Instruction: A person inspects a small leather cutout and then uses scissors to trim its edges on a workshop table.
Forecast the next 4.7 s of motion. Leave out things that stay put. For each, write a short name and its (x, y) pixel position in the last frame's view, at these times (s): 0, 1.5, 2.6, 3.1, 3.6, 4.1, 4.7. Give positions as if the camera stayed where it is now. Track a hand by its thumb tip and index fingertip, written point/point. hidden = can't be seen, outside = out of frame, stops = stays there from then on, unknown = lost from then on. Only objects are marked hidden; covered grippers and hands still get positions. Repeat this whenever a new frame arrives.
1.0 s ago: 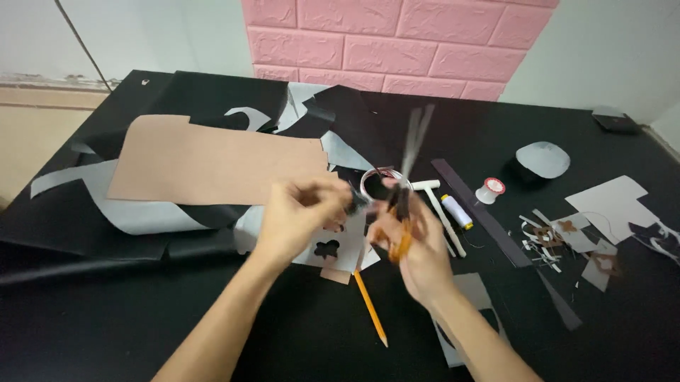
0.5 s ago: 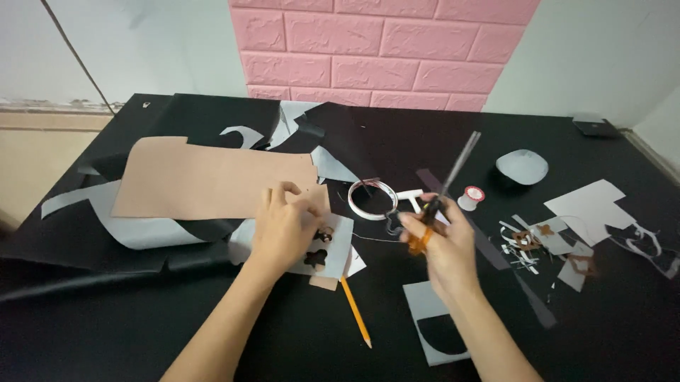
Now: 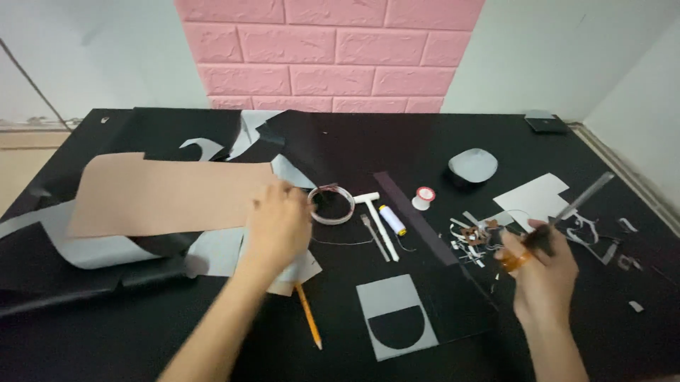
orange-handled scissors: (548, 227) (476, 241) (482, 239) (479, 238) (476, 237) (472, 238) (469, 240)
small black leather cutout: hidden (467, 200) (468, 207) (466, 208) (463, 202) (454, 200) (450, 195)
left hand: (308, 205)/(299, 200) (466, 201)/(468, 202) (472, 205)/(474, 209) (470, 207)/(468, 210) (469, 202)/(472, 209) (458, 201)/(454, 191) (453, 194)/(444, 184)
right hand: (507, 237)/(526, 221) (469, 258)/(456, 243) (471, 252)/(454, 233) (471, 251)/(454, 233) (468, 256)/(454, 239) (466, 258)/(451, 236) (464, 261)/(449, 239)

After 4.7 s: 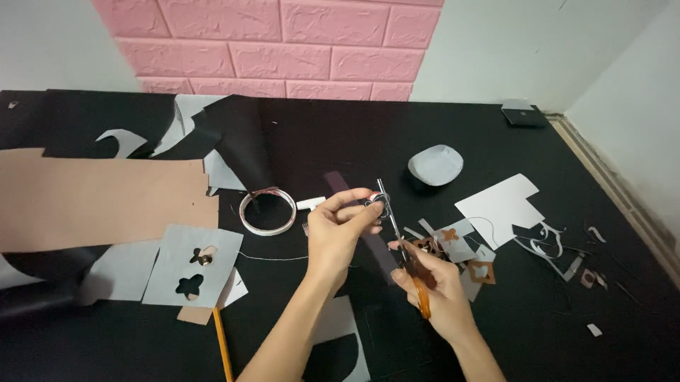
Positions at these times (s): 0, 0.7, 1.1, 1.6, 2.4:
small black leather cutout: (378, 205) (387, 207) (391, 209) stops
left hand: (379, 205)/(374, 192) (375, 199)/(379, 196) (380, 205)/(383, 202) (381, 203)/(382, 199) (388, 213)/(390, 205)

